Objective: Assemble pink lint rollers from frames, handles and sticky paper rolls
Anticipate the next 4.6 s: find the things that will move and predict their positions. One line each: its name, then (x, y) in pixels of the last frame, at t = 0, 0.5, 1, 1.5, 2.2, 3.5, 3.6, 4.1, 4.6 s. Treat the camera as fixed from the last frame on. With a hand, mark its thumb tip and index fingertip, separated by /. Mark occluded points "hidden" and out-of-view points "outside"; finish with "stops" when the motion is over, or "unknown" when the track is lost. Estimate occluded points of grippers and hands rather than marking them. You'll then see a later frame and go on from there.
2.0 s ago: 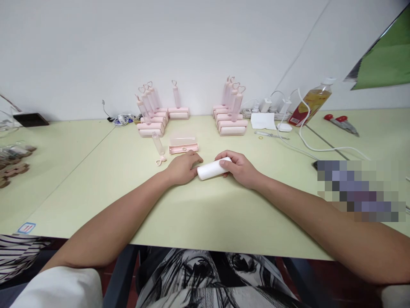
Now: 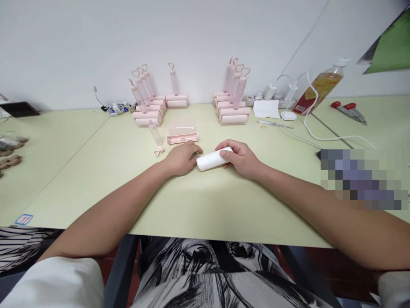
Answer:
white sticky paper roll: (215, 158) (217, 154) (222, 146) (221, 147) (220, 148) (215, 160) (215, 162) (219, 165) (223, 171)
pink roller frame: (183, 139) (183, 139) (184, 138) (186, 142) (196, 137) (205, 152) (204, 155) (211, 154) (216, 163)
left hand: (198, 159)/(202, 154) (196, 157)/(202, 154) (183, 143)/(185, 135) (186, 146)/(184, 149) (196, 131)/(197, 138) (213, 147)/(213, 149) (214, 145)/(214, 149) (211, 145)/(213, 136) (223, 166)/(225, 137)
right hand: (219, 153)/(218, 153) (220, 155)/(218, 142) (226, 142)/(226, 137) (225, 143)/(226, 138) (227, 145)/(224, 138) (228, 137)/(221, 144) (225, 140)/(217, 146) (229, 141)/(203, 155) (225, 151)/(208, 159)

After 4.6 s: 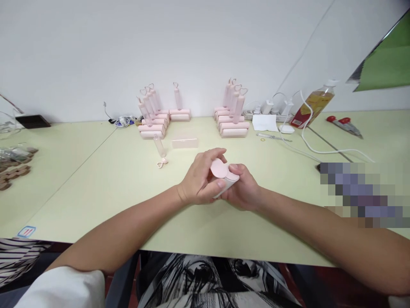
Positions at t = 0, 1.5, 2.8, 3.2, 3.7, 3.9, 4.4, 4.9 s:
white sticky paper roll: (225, 184) (220, 193) (211, 175) (222, 157) (222, 155) stops
pink roller frame: (218, 175) (211, 193) (209, 177) (216, 163) stops
translucent roller handle: (160, 147) (160, 147) (160, 147) (157, 141) (154, 136) (171, 139) (222, 166) (215, 171)
pink heart-shaped handle cap: (163, 163) (163, 163) (163, 163) (163, 163) (163, 163) (168, 163) (180, 163) (192, 164)
left hand: (226, 179)/(226, 150) (234, 214)/(221, 184) (222, 181)/(208, 167) (180, 136)/(169, 129) (165, 133)/(161, 139) (181, 130)/(181, 136) (192, 146)/(186, 155) (195, 170)/(189, 169)
right hand: (227, 164)/(211, 171) (213, 188)/(203, 193) (209, 189)/(205, 175) (218, 166)/(221, 162) (225, 159)/(226, 151) (223, 161)/(225, 148) (223, 163)/(226, 162) (213, 176)/(214, 181)

